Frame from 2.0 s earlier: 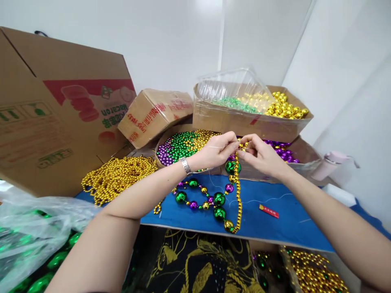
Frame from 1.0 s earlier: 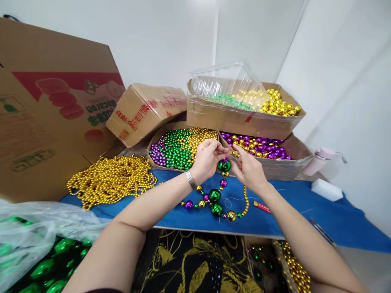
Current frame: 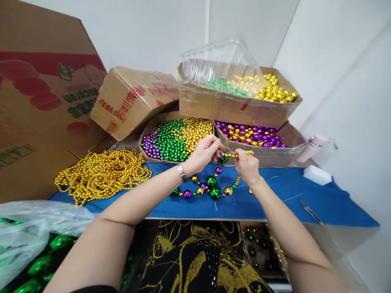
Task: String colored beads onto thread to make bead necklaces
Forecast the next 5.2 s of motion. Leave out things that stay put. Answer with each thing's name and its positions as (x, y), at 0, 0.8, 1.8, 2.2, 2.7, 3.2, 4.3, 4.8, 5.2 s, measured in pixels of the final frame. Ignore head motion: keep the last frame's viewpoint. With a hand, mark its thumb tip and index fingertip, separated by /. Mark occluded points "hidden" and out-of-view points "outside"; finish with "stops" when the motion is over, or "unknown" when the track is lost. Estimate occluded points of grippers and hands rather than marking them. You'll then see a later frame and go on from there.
green, purple and gold bead necklace: (213, 181) (215, 180) (208, 183) (203, 183) (206, 181) (206, 181) (206, 180) (205, 182) (207, 178)
left hand: (222, 142)/(221, 149) (227, 144)/(223, 152) (215, 169)/(215, 175) (206, 167)/(206, 173) (207, 167)/(208, 167) (203, 168)/(206, 173) (194, 161)/(194, 169) (196, 166)/(195, 175) (205, 164)/(209, 165)
right hand: (234, 154)/(233, 153) (244, 156)/(242, 152) (223, 168)/(224, 169) (217, 167)/(220, 169) (212, 165)/(213, 169) (210, 164)/(210, 166) (227, 154)/(225, 160) (222, 159)/(225, 166) (216, 158)/(215, 160)

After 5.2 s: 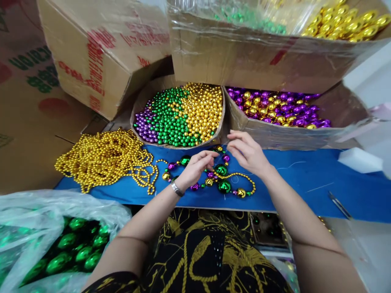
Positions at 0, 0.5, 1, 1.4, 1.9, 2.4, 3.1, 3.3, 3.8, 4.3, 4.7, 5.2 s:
green, purple and gold bead necklace: (215, 175) (217, 175) (215, 178) (215, 177) (214, 175) (215, 175) (221, 174) (228, 173) (232, 172) (235, 171) (230, 170) (229, 171)
metal thread snips: (340, 205) (340, 205) (340, 205) (340, 205) (340, 205) (340, 205) (340, 205) (340, 205) (340, 205) (331, 198) (270, 171) (255, 163)
left hand: (213, 156)/(218, 155) (210, 154)/(214, 158) (213, 154)/(214, 158) (210, 155)/(213, 159) (203, 156)/(201, 163) (204, 162)/(202, 169) (240, 167)/(244, 158) (242, 168)/(254, 154) (249, 164)/(259, 163) (250, 163)/(259, 155) (250, 164)/(261, 153) (248, 168)/(262, 155)
right hand: (229, 148)/(227, 150) (216, 156)/(210, 153) (212, 167)/(209, 162) (214, 160)/(213, 161) (239, 147)/(237, 152) (235, 144)/(238, 151) (253, 145)/(246, 153) (275, 138)/(268, 147) (296, 170)/(292, 168) (333, 201)/(334, 198) (279, 175)/(269, 170) (253, 166)/(246, 165)

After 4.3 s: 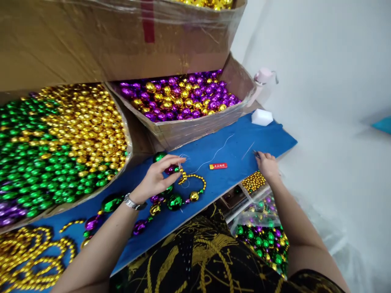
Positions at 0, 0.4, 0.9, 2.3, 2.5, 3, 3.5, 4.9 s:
green, purple and gold bead necklace: (167, 194) (160, 199) (159, 202) (157, 204) (157, 204) (155, 205) (153, 212) hidden
metal thread snips: (257, 155) (207, 166) (186, 173) (247, 161) stops
red lighter: (218, 166) (218, 166) (218, 166) (190, 167) (189, 166) (196, 164) (225, 168) (225, 168)
left hand: (182, 173)/(188, 160) (182, 176)/(187, 159) (181, 181)/(187, 162) (181, 182)/(179, 151) (180, 183)/(178, 151) (180, 183)/(176, 151) (169, 174)/(138, 122) unknown
right hand: (259, 157)/(259, 153) (214, 167)/(207, 163) (186, 175)/(181, 174) (185, 165)/(190, 171) (184, 164)/(190, 171) (193, 164)/(196, 166) (192, 180)/(189, 174) unknown

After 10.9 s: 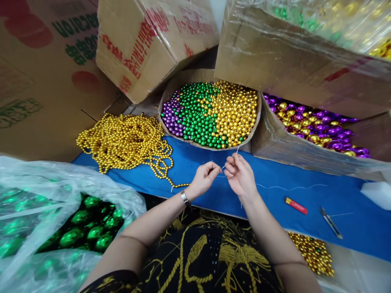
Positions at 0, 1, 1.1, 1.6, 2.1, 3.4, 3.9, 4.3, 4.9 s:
short strand of gold beads on white thread: (192, 183) (211, 180) (210, 185) (204, 195) (207, 195) (227, 167) (241, 170) (276, 174) (295, 177)
left hand: (223, 167)/(220, 173) (196, 185)/(197, 184) (182, 186)/(182, 185) (169, 186)/(166, 186) (168, 187)/(166, 189) (193, 166)/(193, 167) (194, 167)/(187, 171) (165, 155)/(160, 156) (177, 154)/(173, 157)
right hand: (234, 156)/(234, 158) (239, 180)/(240, 183) (246, 187)/(248, 190) (243, 201)/(245, 203) (243, 202)/(246, 204) (260, 171)/(259, 171) (207, 172)/(206, 174) (304, 174)/(302, 175) (325, 218)/(328, 215)

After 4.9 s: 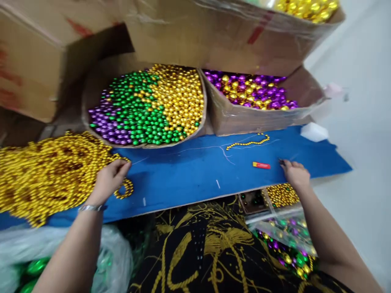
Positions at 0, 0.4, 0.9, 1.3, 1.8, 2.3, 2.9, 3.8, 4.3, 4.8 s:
metal thread snips: (283, 164) (200, 155) (188, 151) (216, 145) (207, 181) (297, 187) (268, 191) (277, 191) (272, 172) (273, 174)
short strand of gold beads on white thread: (249, 143) (244, 144) (245, 143) (251, 142) (244, 145) (241, 148) stops
left hand: (130, 165)/(128, 170) (125, 166)/(124, 171) (123, 165)/(123, 170) (150, 165)/(148, 164) (216, 157)/(222, 161) (248, 176)/(245, 178) (254, 181)/(250, 183) (265, 183)/(260, 185) (257, 161)/(251, 161) (253, 161)/(249, 162)
right hand: (280, 165)/(282, 162) (206, 157)/(203, 150) (190, 153)/(188, 151) (214, 148)/(217, 144) (208, 180)/(202, 178) (281, 183)/(277, 180) (263, 192)/(257, 185) (275, 191)/(271, 184) (276, 169)/(271, 164) (285, 158)/(281, 159)

